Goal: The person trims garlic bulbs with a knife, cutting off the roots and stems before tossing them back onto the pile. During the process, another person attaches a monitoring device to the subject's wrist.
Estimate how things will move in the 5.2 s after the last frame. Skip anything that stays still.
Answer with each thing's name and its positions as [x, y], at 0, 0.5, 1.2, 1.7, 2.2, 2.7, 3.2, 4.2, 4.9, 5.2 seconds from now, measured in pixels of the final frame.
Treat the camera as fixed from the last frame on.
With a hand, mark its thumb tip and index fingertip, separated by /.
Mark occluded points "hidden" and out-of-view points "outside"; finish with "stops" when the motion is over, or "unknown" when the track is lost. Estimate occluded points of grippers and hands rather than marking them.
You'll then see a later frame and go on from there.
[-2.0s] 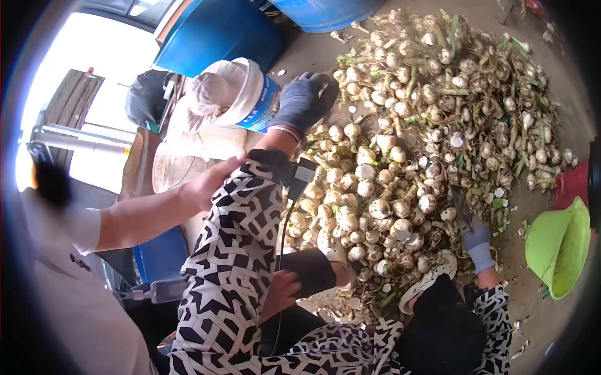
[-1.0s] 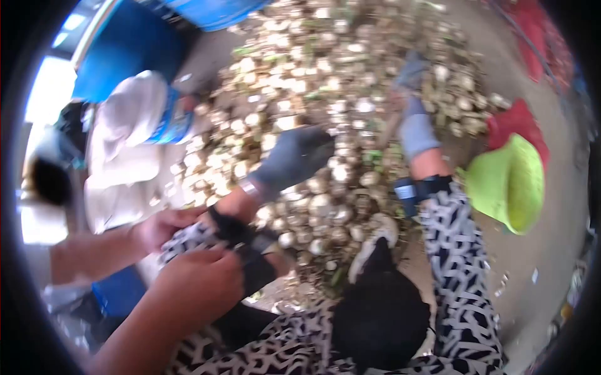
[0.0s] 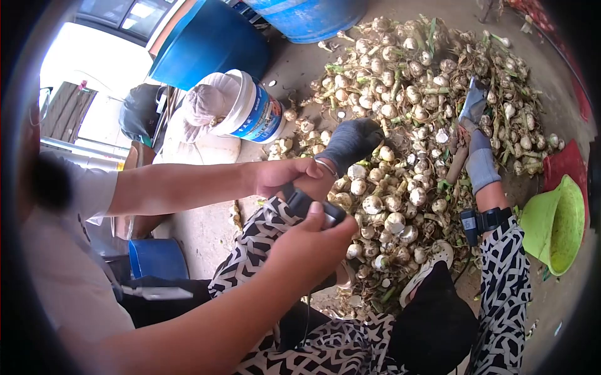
broad-bladed knife: [470, 111] [464, 114] [461, 127] [474, 153] [477, 180] [474, 181] [467, 163] hidden [460, 175] [468, 180]
garlic bulb: hidden hidden hidden hidden hidden [413, 108] [428, 122] [451, 168] [440, 169] [394, 213]
left hand: [330, 241]/[333, 225] [323, 235]/[327, 220] [308, 233]/[310, 217] [375, 143]/[377, 142] [401, 167]/[401, 163] [430, 124]/[415, 103] [440, 136]/[430, 112] [454, 173]/[451, 153] [447, 177]/[444, 171] [407, 155]/[395, 155]
right hand: [463, 116]/[461, 124] [455, 124]/[455, 130] [453, 138]/[452, 141] [467, 163]/[466, 163] [472, 195]/[470, 192] [467, 196]/[465, 194] [468, 168]/[470, 159] [465, 181]/[467, 175] [462, 185]/[463, 184] [464, 190]/[466, 195]

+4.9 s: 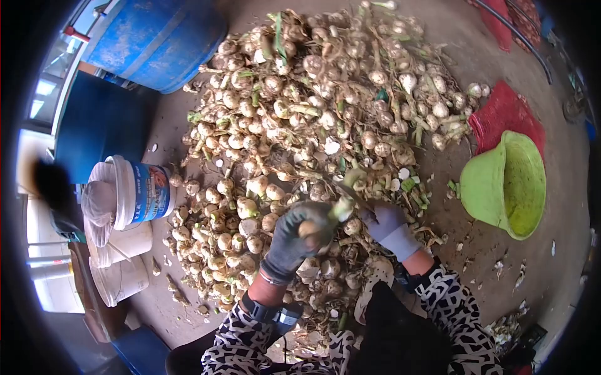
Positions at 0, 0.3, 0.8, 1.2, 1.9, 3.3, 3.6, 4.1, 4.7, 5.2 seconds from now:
broad-bladed knife: [359, 200] [375, 193] [360, 186] [333, 199] [344, 225] [366, 185] [325, 193] [325, 216] [371, 184] [365, 202]
garlic bulb: [313, 231] [295, 271] hidden hidden hidden hidden hidden hidden hidden hidden
garlic bulb: hidden hidden [304, 155] [324, 183] [340, 208] hidden hidden hidden hidden hidden
garlic bulb: hidden hidden hidden hidden hidden [265, 150] [293, 190] [315, 197] [339, 216] hidden
left hand: [321, 245]/[323, 224] [285, 200]/[275, 203] [312, 170]/[303, 147] [325, 205]/[319, 169] [344, 228]/[335, 196] [278, 164]/[274, 162] [293, 213]/[294, 195] [329, 231]/[304, 193] [354, 240]/[342, 198] [275, 206]/[272, 196]
right hand: [364, 212]/[366, 207] [372, 208]/[379, 209] [365, 200]/[370, 195] [365, 204]/[362, 185] [376, 225]/[373, 209] [364, 199]/[370, 200] [339, 199]/[340, 191] [359, 217]/[356, 200] [365, 208]/[359, 205] [366, 217]/[374, 217]

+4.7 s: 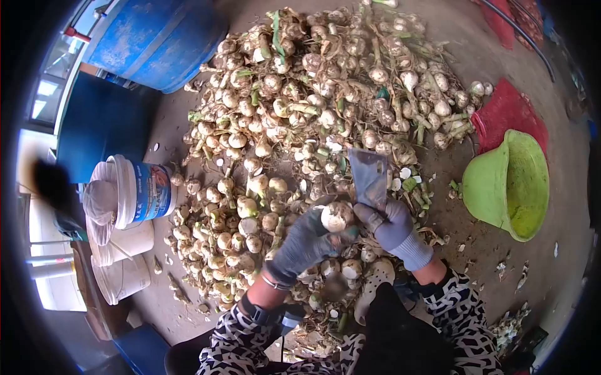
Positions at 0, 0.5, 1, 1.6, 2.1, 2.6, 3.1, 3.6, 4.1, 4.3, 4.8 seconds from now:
broad-bladed knife: [370, 184] [365, 202] [323, 194] [366, 172] [359, 217] [352, 191] [301, 214] [374, 202] [361, 213] [363, 202] [349, 194]
garlic bulb: [253, 165] [253, 165] [268, 172] [329, 217] [307, 246] hidden hidden hidden hidden hidden hidden
garlic bulb: hidden [234, 140] [234, 140] [234, 140] [234, 140] [226, 149] [291, 195] [348, 252] [299, 227] [279, 252] hidden
left hand: [351, 241]/[339, 198] [274, 205]/[271, 196] [278, 183]/[271, 158] [333, 243]/[336, 195] [312, 261]/[321, 240] [242, 156]/[230, 154] [312, 221]/[291, 185] [336, 280]/[338, 223] [318, 234]/[321, 218] [284, 231]/[286, 221] [262, 166]/[255, 144]
right hand: [363, 209]/[358, 205] [366, 217]/[374, 217] [337, 203]/[339, 194] [365, 194]/[363, 194] [359, 218]/[361, 214] [352, 205]/[357, 205] [335, 214]/[332, 199] [371, 206]/[371, 212] [355, 215]/[353, 210] [360, 216]/[368, 216] [349, 205]/[358, 207]

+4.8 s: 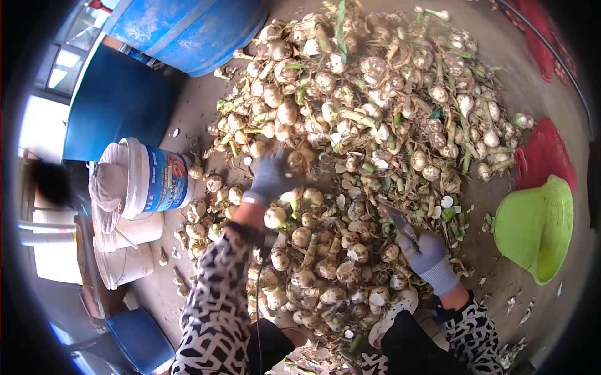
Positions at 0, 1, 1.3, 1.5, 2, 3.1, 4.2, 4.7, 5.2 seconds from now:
broad-bladed knife: [400, 225] [429, 222] [403, 252] [394, 230] [396, 224] [402, 260] [434, 236] [424, 229] [399, 234]
garlic bulb: [299, 160] [381, 249] [354, 286] [327, 291] hidden hidden hidden hidden hidden
garlic bulb: hidden [305, 159] [305, 159] [305, 159] [298, 178] [403, 245] [375, 298] hidden hidden
garlic bulb: hidden hidden hidden hidden hidden hidden hidden [268, 124] [363, 240]
left hand: [302, 176]/[296, 150] [394, 277]/[393, 226] [361, 311]/[375, 290] [316, 199]/[308, 188] [310, 177]/[308, 178] [393, 273]/[389, 226] [368, 304]/[373, 267] [290, 130]/[280, 123] [368, 244]/[366, 230]
right hand: [400, 237]/[407, 239] [413, 251]/[408, 246] [403, 255]/[406, 251] [397, 248]/[404, 247] [398, 240]/[400, 237] [424, 262]/[425, 244] [436, 242]/[436, 242] [425, 233]/[424, 230] [400, 237]/[403, 238]

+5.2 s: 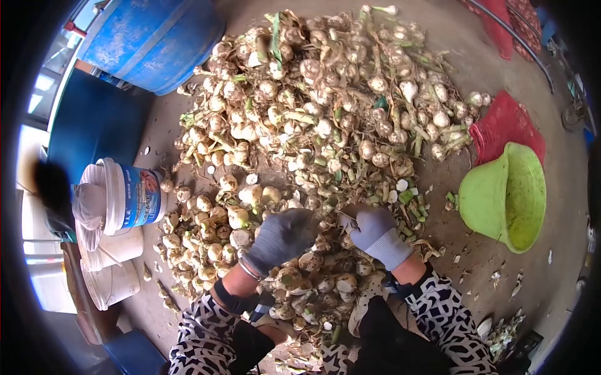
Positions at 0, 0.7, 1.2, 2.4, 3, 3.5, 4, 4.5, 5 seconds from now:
broad-bladed knife: [346, 217] [386, 187] [340, 252] hidden [346, 251] [395, 215] [384, 219] [368, 148] [374, 173]
garlic bulb: [308, 225] [333, 225] [326, 225] [339, 217] [331, 233] [358, 250] [334, 277] hidden hidden
garlic bulb: [380, 160] [380, 160] [380, 160] [380, 160] [380, 160] [380, 160] [380, 160] [373, 174] [345, 201]
left hand: [313, 228]/[310, 215] [317, 251]/[321, 196] [345, 259]/[333, 214] [335, 230]/[342, 219] [352, 262]/[336, 219] [370, 278]/[358, 224] [347, 288]/[348, 266] [330, 225]/[329, 215] [345, 219]/[352, 210]
right hand: [346, 219]/[351, 221] [358, 220]/[353, 214] [376, 243]/[364, 229] [343, 262]/[334, 257] [377, 249]/[367, 234] [377, 241]/[371, 238] [383, 225]/[387, 225] [375, 168]/[379, 166] [364, 190]/[367, 190]

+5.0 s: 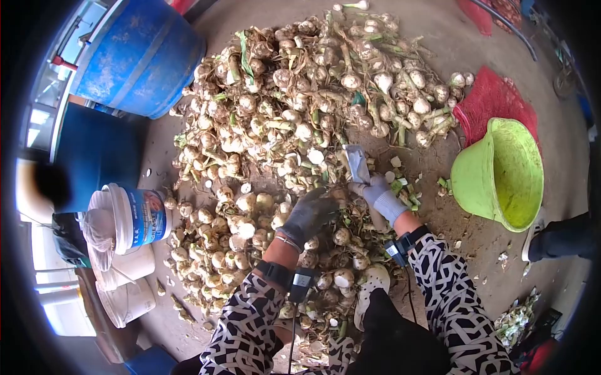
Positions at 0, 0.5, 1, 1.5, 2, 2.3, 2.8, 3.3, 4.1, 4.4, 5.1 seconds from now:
broad-bladed knife: [358, 169] [364, 172] [337, 240] [377, 211] [364, 156] [359, 174] [343, 235] [374, 198] [355, 190] [353, 193] [323, 229]
garlic bulb: [331, 199] [330, 200] [328, 225] [342, 240] [337, 250] hidden hidden hidden hidden hidden hidden
garlic bulb: hidden [359, 164] [359, 164] [359, 164] [354, 161] [329, 203] [329, 218] [341, 237] hidden hidden hidden
garlic bulb: hidden hidden hidden hidden hidden hidden hidden hidden [256, 125] [263, 123] [312, 206]
left hand: [332, 216]/[338, 206] [340, 221]/[327, 181] [350, 254]/[336, 215] [356, 253]/[347, 223] [344, 262]/[340, 250] [339, 215]/[321, 181] [353, 243]/[337, 202] [357, 260]/[349, 218] [271, 154]/[268, 153] [279, 128]/[264, 127] [333, 241]/[309, 189]
right hand: [349, 186]/[354, 185] [352, 189]/[346, 189] [364, 227]/[361, 219] [366, 230]/[362, 222] [359, 178]/[362, 172] [345, 199]/[339, 197] [370, 236]/[361, 216] [367, 221]/[361, 219] [354, 210]/[370, 216] [352, 206]/[355, 208] [357, 232]/[345, 207]

